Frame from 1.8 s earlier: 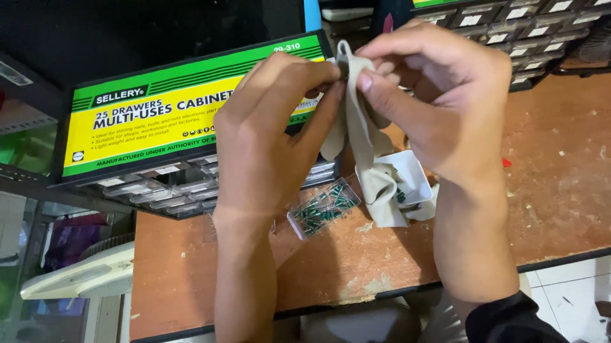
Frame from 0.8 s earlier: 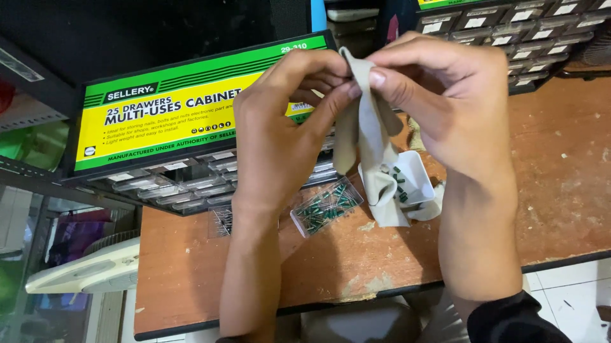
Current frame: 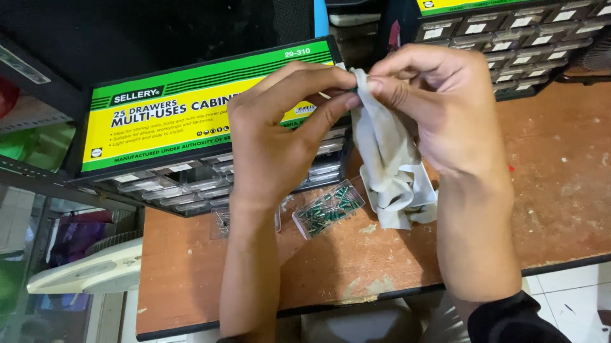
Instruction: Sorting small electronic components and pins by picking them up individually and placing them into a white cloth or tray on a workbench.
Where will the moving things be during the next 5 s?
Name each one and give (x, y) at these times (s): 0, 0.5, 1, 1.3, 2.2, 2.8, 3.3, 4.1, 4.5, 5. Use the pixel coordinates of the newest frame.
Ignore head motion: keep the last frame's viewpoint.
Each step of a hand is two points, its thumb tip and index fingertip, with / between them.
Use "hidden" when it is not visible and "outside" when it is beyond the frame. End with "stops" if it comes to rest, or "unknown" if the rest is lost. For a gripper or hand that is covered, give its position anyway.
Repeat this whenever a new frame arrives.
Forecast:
white cloth: (384, 152) (380, 155) (377, 135) (377, 139) (525, 120) (522, 146) (463, 137) (429, 161) (438, 144) (414, 159)
small green capacitor: (351, 89) (339, 70) (355, 72) (359, 85) hidden hidden hidden hidden hidden hidden
left hand: (360, 95)/(354, 81) (343, 82)/(344, 68) (360, 92)/(351, 76) (357, 98)/(355, 88) (401, 115)/(414, 127) (380, 196)/(391, 191) (322, 211)/(347, 190) (319, 200)/(320, 207) (332, 182)/(333, 177) (351, 74)/(353, 61)
right hand: (363, 84)/(368, 79) (355, 97)/(360, 91) (369, 63)/(362, 53) (372, 76)/(366, 68) (593, 17)/(594, 12) (570, 43)/(574, 39) (494, 44)/(500, 38) (420, 62)/(427, 67) (453, 50)/(459, 43) (387, 69)/(391, 44)

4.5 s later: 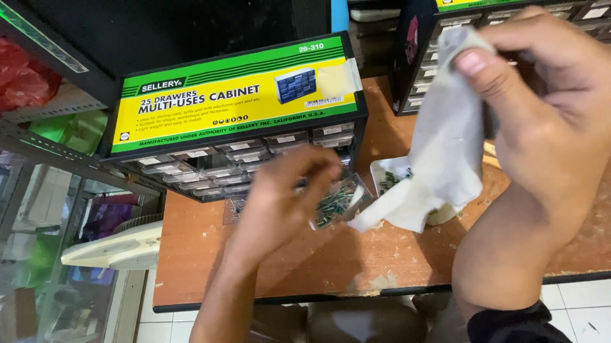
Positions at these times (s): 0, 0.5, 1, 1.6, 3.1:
white cloth: (444, 143) (417, 156) (411, 151) (415, 153) (391, 169)
small green capacitor: hidden (381, 67) (393, 53) (390, 68) (357, 87)
small green capacitor: hidden (378, 75) (356, 56) hidden hidden
left hand: (337, 175)/(339, 170) (357, 71)/(359, 59) (326, 50)/(334, 37) (353, 59)/(361, 46) (315, 88)/(337, 86)
right hand: (462, 49)/(469, 43) (393, 67)/(399, 43) (393, 63)/(397, 57) (393, 74)/(392, 63) (365, 87)/(364, 93)

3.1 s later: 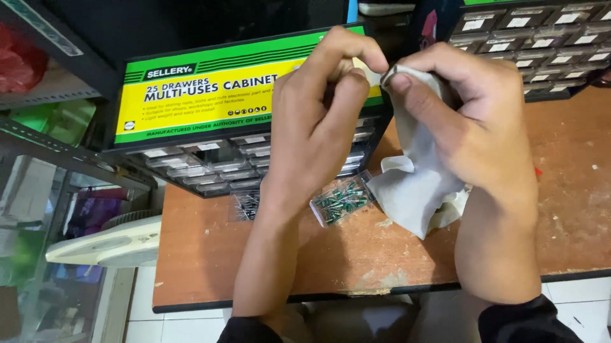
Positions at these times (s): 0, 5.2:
white cloth: (420, 167) (446, 172)
left hand: (352, 78)/(378, 76) outside/(370, 342)
right hand: (396, 79)/(394, 86) (436, 61)/(425, 69)

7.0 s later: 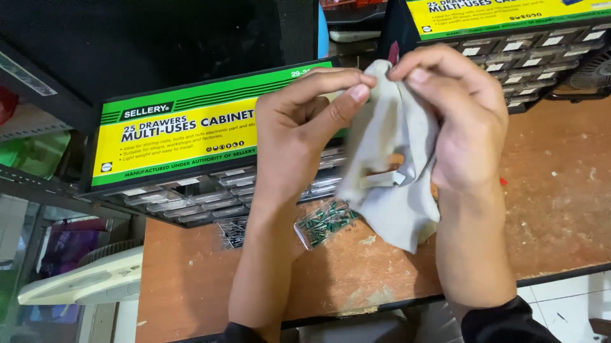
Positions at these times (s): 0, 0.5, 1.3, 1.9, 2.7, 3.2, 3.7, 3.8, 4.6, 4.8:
white cloth: (393, 152) (385, 149) (397, 145) (387, 155) (384, 158) (385, 164) (389, 164) stops
small green capacitor: hidden hidden (379, 79) (369, 92) (369, 97) (364, 108) (371, 100) (372, 99) (383, 85) (388, 88)
left hand: (364, 94)/(369, 80) (350, 84)/(355, 78) (374, 91)/(369, 72) (365, 97)/(363, 85) (363, 102)/(361, 91) (362, 111)/(360, 99) (367, 104)/(370, 88) (369, 105)/(365, 77) (375, 94)/(371, 81) (381, 100)/(376, 89)
right hand: (413, 74)/(397, 74) (404, 87)/(388, 88) (400, 82)/(401, 58) (374, 104)/(379, 80) (372, 106)/(378, 84) (376, 109)/(374, 95) (372, 112)/(381, 93) (373, 110)/(383, 93) (376, 97)/(381, 85) (384, 110)/(386, 85)

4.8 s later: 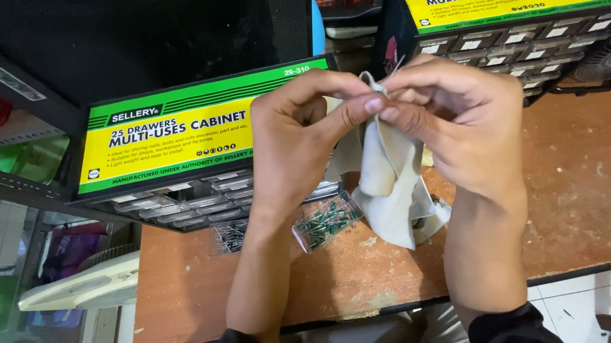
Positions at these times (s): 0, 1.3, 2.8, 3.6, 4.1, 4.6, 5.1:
white cloth: (389, 167) (386, 172) (404, 135) (402, 161) (464, 163) (516, 164) (360, 184)
small green capacitor: (385, 88) hidden (385, 81) (405, 99) hidden hidden hidden
left hand: (377, 101)/(371, 89) (358, 108)/(361, 95) (372, 96)/(378, 84) (398, 111)/(397, 103) (393, 185)/(400, 196) (468, 156)/(463, 151) (210, 127)/(254, 85)
right hand: (381, 111)/(383, 85) (362, 103)/(360, 90) (439, 68)/(445, 42) (424, 83)/(430, 74) unknown

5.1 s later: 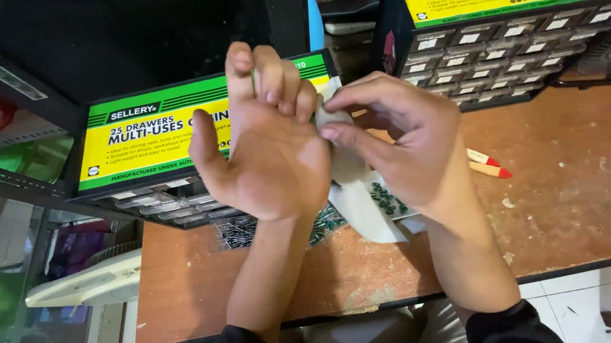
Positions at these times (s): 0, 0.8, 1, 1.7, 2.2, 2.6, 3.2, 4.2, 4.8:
white cloth: (353, 176) (392, 159) (392, 160) (381, 157) (371, 158) (378, 159) (349, 143) (379, 157) (372, 143)
small green capacitor: hidden hidden hidden (360, 93) (358, 93) (362, 96) (334, 87) (354, 120) hidden
left hand: (201, 120)/(245, 78) (367, 98)/(368, 95) (374, 107)/(378, 99) (346, 96)/(345, 97) (351, 96)/(350, 96) (355, 99)/(353, 94) (330, 91)/(324, 82) (333, 116)/(339, 115) (339, 101)/(335, 103)
right hand: (322, 135)/(327, 106) (390, 93)/(403, 74) (381, 97)/(388, 79) (366, 94)/(374, 78) (360, 99)/(369, 76) (365, 100)/(374, 77) (371, 112)/(353, 83) (384, 113)/(369, 78) (347, 103)/(357, 80)

